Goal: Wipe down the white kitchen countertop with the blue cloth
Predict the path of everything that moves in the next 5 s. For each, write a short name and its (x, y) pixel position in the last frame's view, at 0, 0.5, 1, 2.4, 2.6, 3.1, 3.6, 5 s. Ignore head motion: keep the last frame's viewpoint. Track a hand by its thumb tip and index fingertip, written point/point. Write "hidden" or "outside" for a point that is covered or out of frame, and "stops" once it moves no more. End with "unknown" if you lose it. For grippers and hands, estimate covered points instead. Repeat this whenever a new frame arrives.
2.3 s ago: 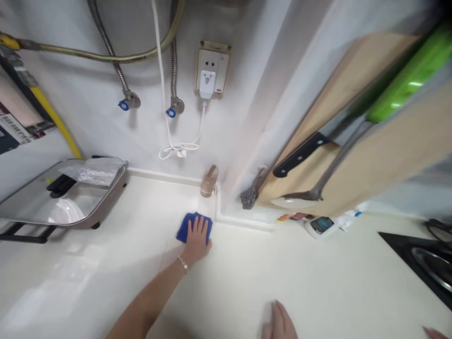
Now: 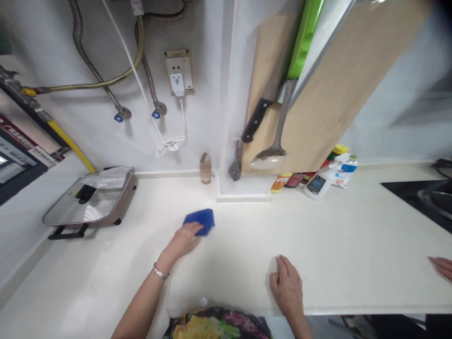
blue cloth: (199, 222) (202, 229) (199, 210) (229, 241) (246, 251) (247, 251) (284, 242) (214, 216)
left hand: (196, 236)/(202, 230) (207, 229)/(204, 218) (208, 212)/(208, 202) (243, 252)/(242, 235) (262, 264)/(261, 246) (194, 236)/(189, 227) stops
right hand: (276, 272)/(277, 258) (276, 273)/(277, 258) (276, 272)/(277, 258) (276, 271)/(276, 256) (276, 271)/(276, 256) (245, 252)/(244, 236) (277, 244)/(274, 229) (207, 221)/(205, 209)

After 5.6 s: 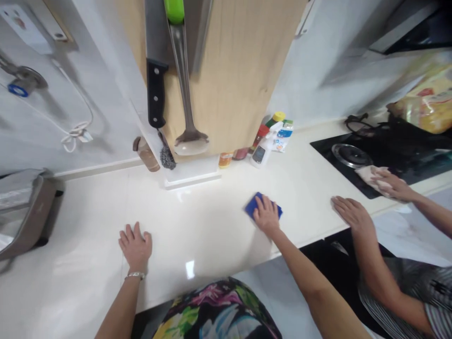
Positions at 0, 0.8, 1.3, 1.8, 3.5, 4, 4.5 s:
blue cloth: (263, 209) (222, 251) (191, 254) (244, 261) (216, 252) (240, 226) (179, 211)
left hand: (145, 233)/(136, 224) (149, 235)/(138, 223) (148, 237)/(140, 227) (61, 333)/(44, 331) outside outside outside/(34, 338)
right hand: (256, 210)/(257, 198) (211, 253)/(217, 235) (182, 262)/(181, 242) (243, 271)/(234, 252) (217, 260)/(202, 250) (236, 231)/(231, 216) (173, 218)/(170, 205)

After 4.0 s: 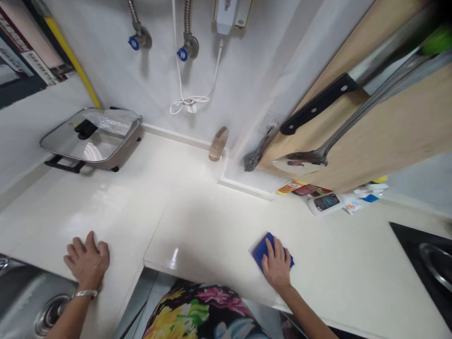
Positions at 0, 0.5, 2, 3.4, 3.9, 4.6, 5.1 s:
blue cloth: (273, 254) (221, 204) (140, 257) (34, 227) (44, 256) (112, 286) (53, 263)
left hand: (101, 243)/(91, 233) (103, 240)/(92, 230) (102, 257)/(96, 245) outside outside outside outside
right hand: (266, 256)/(269, 239) (213, 206)/(215, 193) (131, 263)/(131, 243) (12, 238)/(16, 221) (39, 270)/(19, 267) (120, 290)/(92, 304) (55, 272)/(35, 275)

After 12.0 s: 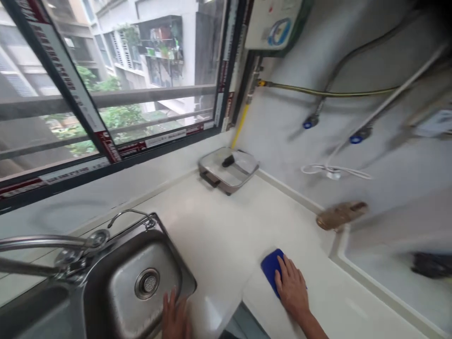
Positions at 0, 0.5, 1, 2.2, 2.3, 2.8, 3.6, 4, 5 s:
blue cloth: (277, 270) outside (339, 328) (337, 327) (336, 328) outside outside outside outside
left hand: (182, 319)/(186, 297) (219, 296)/(223, 281) unknown
right hand: (277, 274)/(279, 258) outside/(340, 326) (330, 322)/(340, 308) outside outside outside outside outside outside

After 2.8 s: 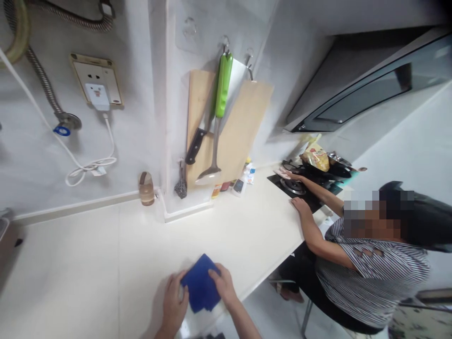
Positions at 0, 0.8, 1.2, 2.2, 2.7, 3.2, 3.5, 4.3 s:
blue cloth: (202, 282) (218, 256) (229, 246) (229, 201) (230, 230) (214, 280) (247, 269) (252, 238)
left hand: (183, 285)/(185, 273) (168, 288)/(173, 275) (145, 269)/(136, 259) unknown
right hand: (211, 265)/(208, 268) (224, 257)/(227, 245) (220, 246)/(223, 234) (222, 199)/(226, 194) (222, 228)/(226, 219) (203, 289)/(205, 266) (238, 273)/(239, 256) (242, 234)/(248, 227)

